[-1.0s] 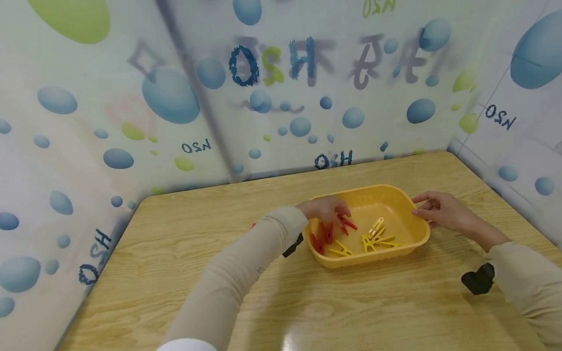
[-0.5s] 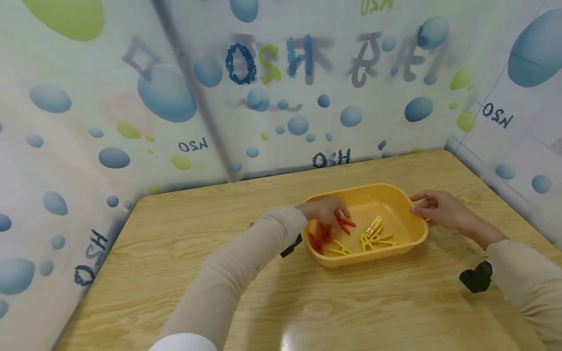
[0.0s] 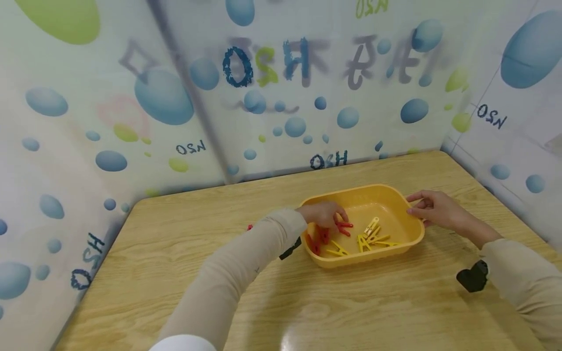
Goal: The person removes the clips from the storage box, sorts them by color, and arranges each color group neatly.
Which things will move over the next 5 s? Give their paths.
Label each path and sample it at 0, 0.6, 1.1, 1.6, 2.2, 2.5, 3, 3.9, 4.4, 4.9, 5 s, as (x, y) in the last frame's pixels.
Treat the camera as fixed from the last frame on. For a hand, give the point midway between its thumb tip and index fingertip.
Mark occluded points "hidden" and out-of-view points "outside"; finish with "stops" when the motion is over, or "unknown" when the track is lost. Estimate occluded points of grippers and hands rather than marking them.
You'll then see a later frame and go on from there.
red clothespin: (342, 227) (342, 227) (333, 215) (301, 217) (245, 220) (232, 232) (228, 243) (229, 242) (227, 238) (235, 236) (235, 236)
left hand: (338, 228) (337, 227) (328, 216) (297, 218) (242, 223) (227, 234) (222, 245) (222, 237) (225, 240) (229, 237) (229, 238)

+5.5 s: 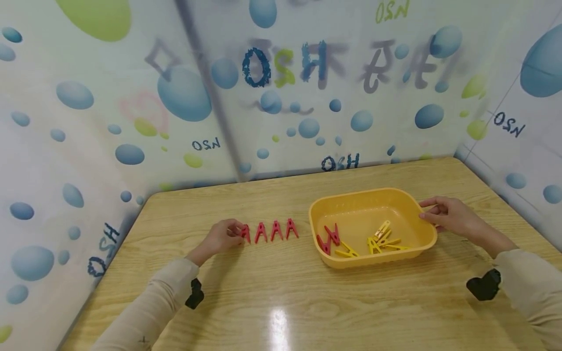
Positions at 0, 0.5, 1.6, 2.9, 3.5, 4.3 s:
left hand: (239, 235) (239, 235) (305, 205) (338, 231) (334, 233) (336, 236)

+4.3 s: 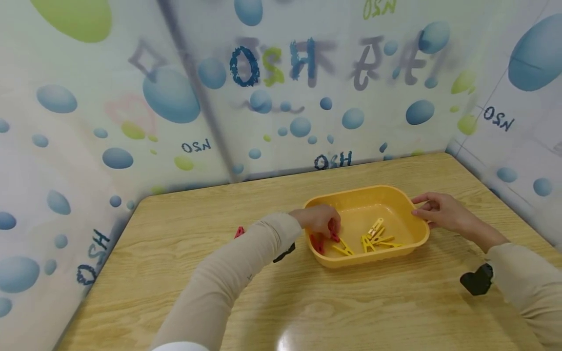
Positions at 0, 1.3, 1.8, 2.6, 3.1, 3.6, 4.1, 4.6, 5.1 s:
red clothespin: (334, 233) (329, 220) (288, 212) (218, 205) (221, 224) (224, 237) stops
left hand: (329, 236) (327, 225) (284, 217) (216, 204) (218, 222) (219, 234) stops

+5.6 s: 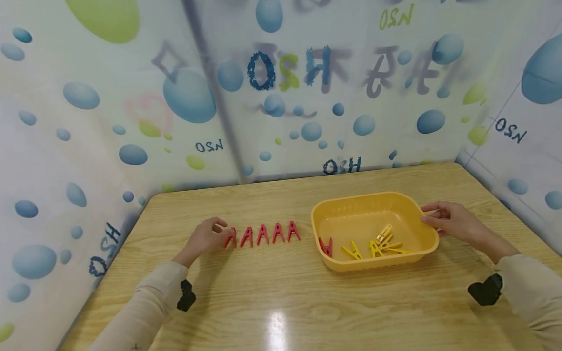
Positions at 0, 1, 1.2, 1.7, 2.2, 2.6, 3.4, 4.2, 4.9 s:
red clothespin: (327, 248) (327, 248) (327, 248) (327, 248) (327, 248) (327, 248) (325, 247) (336, 242) (332, 225)
left hand: (225, 229) (268, 205) (292, 212) (338, 227) (336, 238) (332, 242) (328, 246) (331, 238) (322, 223)

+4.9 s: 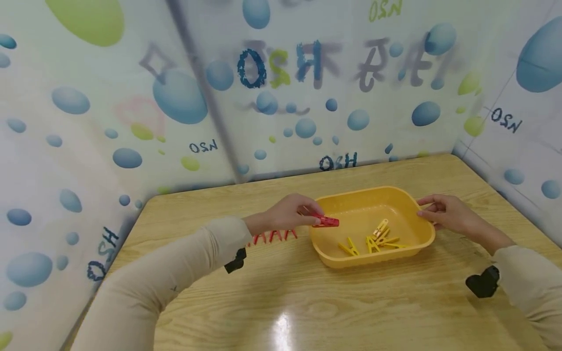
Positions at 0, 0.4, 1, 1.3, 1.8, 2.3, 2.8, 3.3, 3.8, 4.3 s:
red clothespin: (327, 222) (289, 208) (225, 213) (209, 225) (208, 237) (211, 239) stops
left hand: (316, 221) (278, 208) (215, 213) (199, 224) (199, 237) (202, 239) stops

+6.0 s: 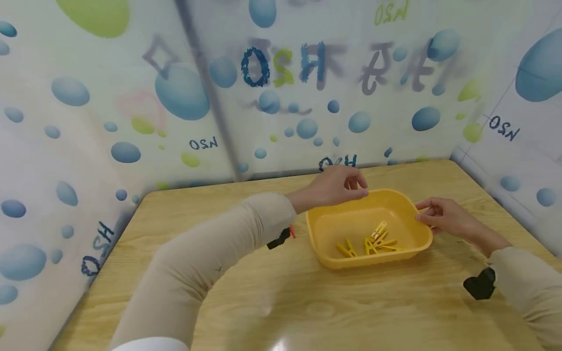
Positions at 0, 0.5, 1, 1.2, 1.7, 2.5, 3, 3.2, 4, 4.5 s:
yellow clothespin: (378, 231) (378, 231) (378, 231) (378, 231) (375, 232) (359, 219) (319, 215) (304, 223) (290, 254) (293, 256)
left hand: (361, 193) (391, 207) (385, 218) (383, 225) (377, 228) (356, 209) (311, 212) (293, 221) (279, 261) (280, 262)

